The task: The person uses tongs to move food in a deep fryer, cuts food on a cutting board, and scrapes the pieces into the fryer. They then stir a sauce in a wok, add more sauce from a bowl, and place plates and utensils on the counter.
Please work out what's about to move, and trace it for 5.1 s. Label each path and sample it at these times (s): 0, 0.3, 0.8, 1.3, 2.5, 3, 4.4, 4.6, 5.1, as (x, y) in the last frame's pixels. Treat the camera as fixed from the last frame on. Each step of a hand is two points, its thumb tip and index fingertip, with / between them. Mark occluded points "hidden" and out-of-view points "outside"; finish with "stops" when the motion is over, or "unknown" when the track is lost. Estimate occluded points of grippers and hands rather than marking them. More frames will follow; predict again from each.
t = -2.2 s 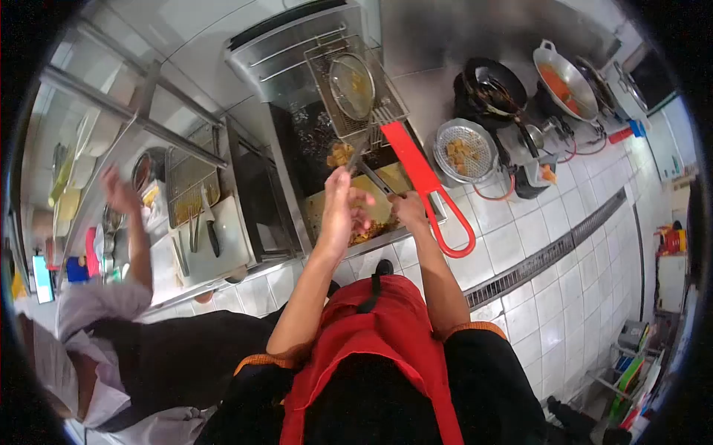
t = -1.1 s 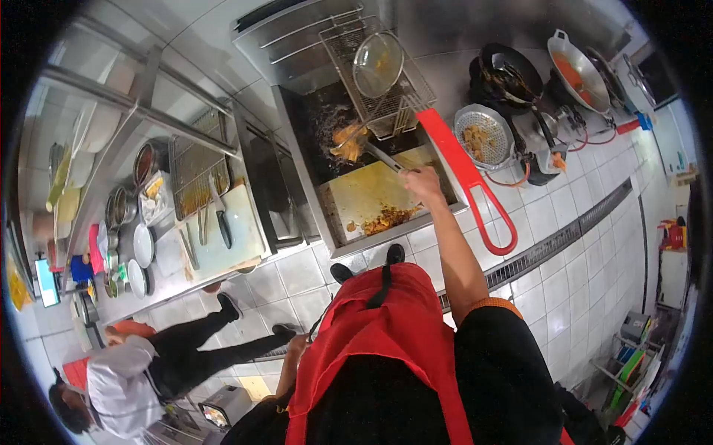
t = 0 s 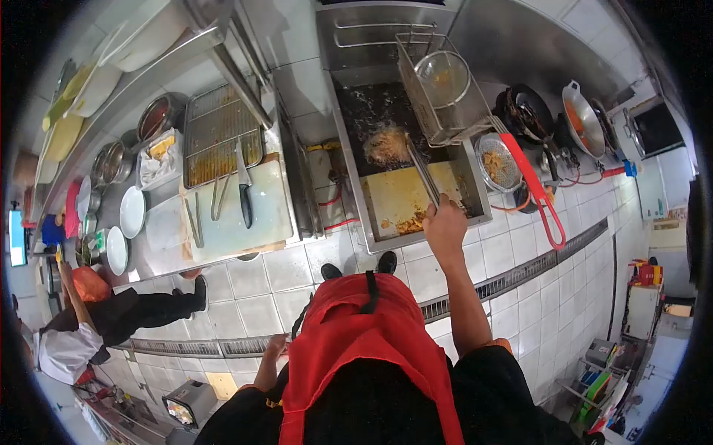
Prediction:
long metal tongs: (422, 172) (388, 137) (376, 40) (395, 44) (418, 190) (416, 205) hidden hidden hidden
left hand: (287, 334)/(290, 334) (271, 337)/(275, 337) (294, 360)/(297, 357) (285, 346)/(292, 345) (255, 339)/(254, 333) (249, 335)/(253, 335) (295, 363)/(297, 363) (243, 340)/(248, 338) (352, 394)/(358, 392)
right hand: (432, 207)/(440, 206) (406, 162)/(413, 162) (416, 31)/(418, 16) (435, 24)/(458, 36) (427, 219)/(444, 211) (443, 241)/(455, 232) (237, 172)/(226, 160) (221, 294)/(218, 285) (195, 266)/(189, 259)

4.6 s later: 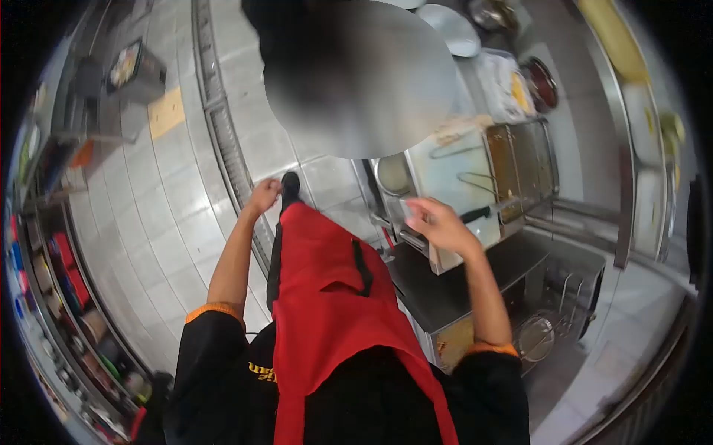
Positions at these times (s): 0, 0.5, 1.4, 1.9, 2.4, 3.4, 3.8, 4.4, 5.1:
translucent plastic lid: (442, 87) (442, 87) (442, 87) (442, 87) (442, 87) (434, 85) (416, 87) (496, 97) (509, 86)
small metal tongs: (479, 182) (479, 182) (479, 182) (479, 182) (484, 184) (467, 160) (460, 150) stops
left hand: (279, 183)/(280, 187) (228, 306)/(231, 310) (225, 301)/(229, 301) (253, 160)/(264, 159) (447, 189)/(442, 194) (457, 217)/(458, 208) (461, 213)/(463, 209) (466, 214)/(469, 207) (456, 217)/(467, 212)
right hand: (412, 224)/(412, 207) (363, 101)/(369, 89) (379, 88)/(375, 77) (309, 136)/(306, 124) (485, 179)/(491, 186) (432, 108)/(466, 78) (435, 92)/(454, 75) (531, 96)/(530, 94) (500, 85)/(519, 83)

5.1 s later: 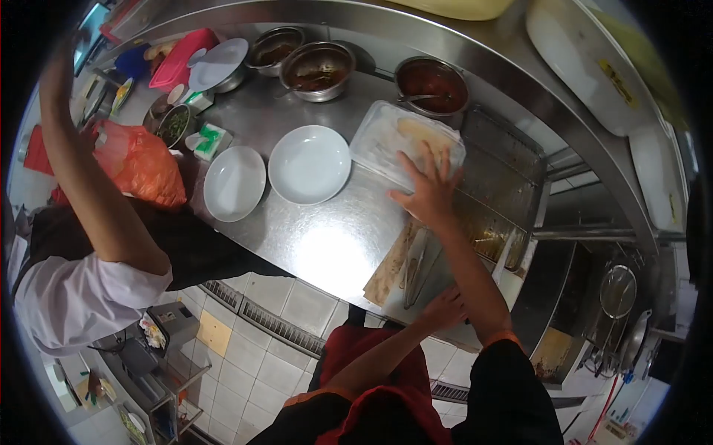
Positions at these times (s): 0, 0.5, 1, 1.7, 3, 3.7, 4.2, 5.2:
black-handled knife: (499, 265) (499, 269) (476, 312) (449, 321) (437, 317) (441, 328) (436, 331) (454, 347)
left hand: (463, 315)/(470, 300) (453, 326)/(467, 303) (451, 319)/(463, 298) (455, 320)/(464, 303) (441, 313)/(456, 299) (446, 317)/(454, 301) (446, 315)/(454, 300) (460, 321)/(471, 320)
right hand: (396, 179)/(409, 149) (483, 297)/(501, 287) (469, 334)/(480, 329) (443, 352)/(450, 347) (422, 351)/(428, 349) (432, 356)/(436, 356) (427, 366)/(429, 364) (444, 373)/(442, 373)

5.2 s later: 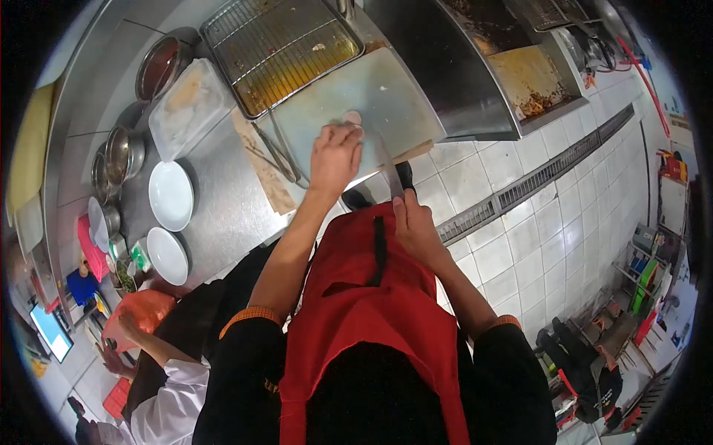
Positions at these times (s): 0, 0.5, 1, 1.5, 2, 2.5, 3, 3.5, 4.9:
black-handled knife: (389, 169) (413, 161) (399, 148) (384, 150) (391, 174) (378, 156) (388, 174) (317, 150) (253, 98)
meatballs: (351, 122) (353, 118) (366, 128) (369, 131) (369, 130) (370, 126) (359, 130) stops
small metal tongs: (282, 149) (282, 149) (282, 149) (282, 149) (282, 149) (282, 149) (282, 149) (247, 155) (238, 158)
small metal tongs: (271, 155) (271, 155) (271, 155) (271, 155) (271, 155) (271, 155) (271, 155) (237, 160) (225, 167)
left hand: (355, 145)/(361, 133) (375, 143)/(376, 134) (371, 122)/(371, 108) (371, 143)/(366, 124) (372, 143)/(364, 122) (365, 140)/(363, 124) (347, 133)/(354, 121) (271, 179)/(263, 167) (278, 165)/(253, 168)
right hand: (397, 203)/(402, 203) (414, 191)/(416, 196) (407, 181)/(411, 182) (399, 189)/(405, 183) (403, 212)/(407, 203) (387, 184)/(393, 176) (395, 209)/(402, 206) (327, 187)/(333, 177) (590, 27)/(594, 37)

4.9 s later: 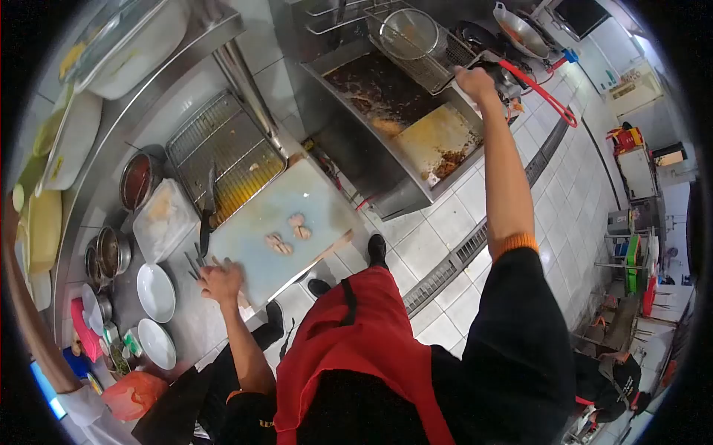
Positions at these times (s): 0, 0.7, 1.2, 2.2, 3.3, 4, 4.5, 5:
fryer basket with red handle: (423, 53) (423, 53) (423, 53) (423, 53) (422, 47) (412, 82) (399, 79) (399, 79)
round mesh strainer: (408, 33) (455, 16) (521, 12) (472, 10) (185, 147) stops
white cutting board: (281, 230) (276, 253) (345, 60) (316, 147) (281, 232) stops
meatballs: (289, 235) (283, 253) (383, 44) (437, 54) (437, 54) hidden hidden hidden
left hand: (235, 268)/(218, 271) (230, 307)/(233, 297) (291, 52)/(299, 49) (226, 192)/(230, 191) (231, 257)/(215, 255) (216, 291)/(205, 292) (188, 294)/(187, 291) (197, 284)/(198, 280)
right hand: (466, 69)/(474, 76) (529, 100)/(520, 108) (580, 123)/(569, 122) (541, 110)/(532, 112) (521, 83)/(525, 76) (500, 84)/(500, 78) (464, 59)/(470, 47) (412, 229)/(414, 222)

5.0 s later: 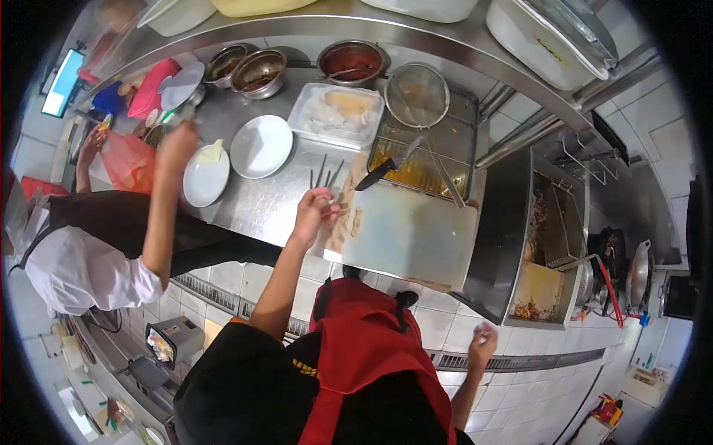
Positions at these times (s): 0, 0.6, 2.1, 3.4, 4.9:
steel bowl of chili paste: (258, 73) (258, 73) (258, 87) (546, 390) (622, 344)
metal spoon: (346, 72) (346, 72) (345, 75) hidden (637, 301)
left hand: (323, 195)/(324, 191) (233, 82)/(226, 88) (248, 117)/(241, 121) (539, 379)/(541, 376) (612, 358)/(612, 355)
right hand: (480, 328)/(485, 325) (429, 352)/(427, 355) (362, 62)/(371, 54) (505, 397)/(506, 393) (639, 317)/(639, 313)

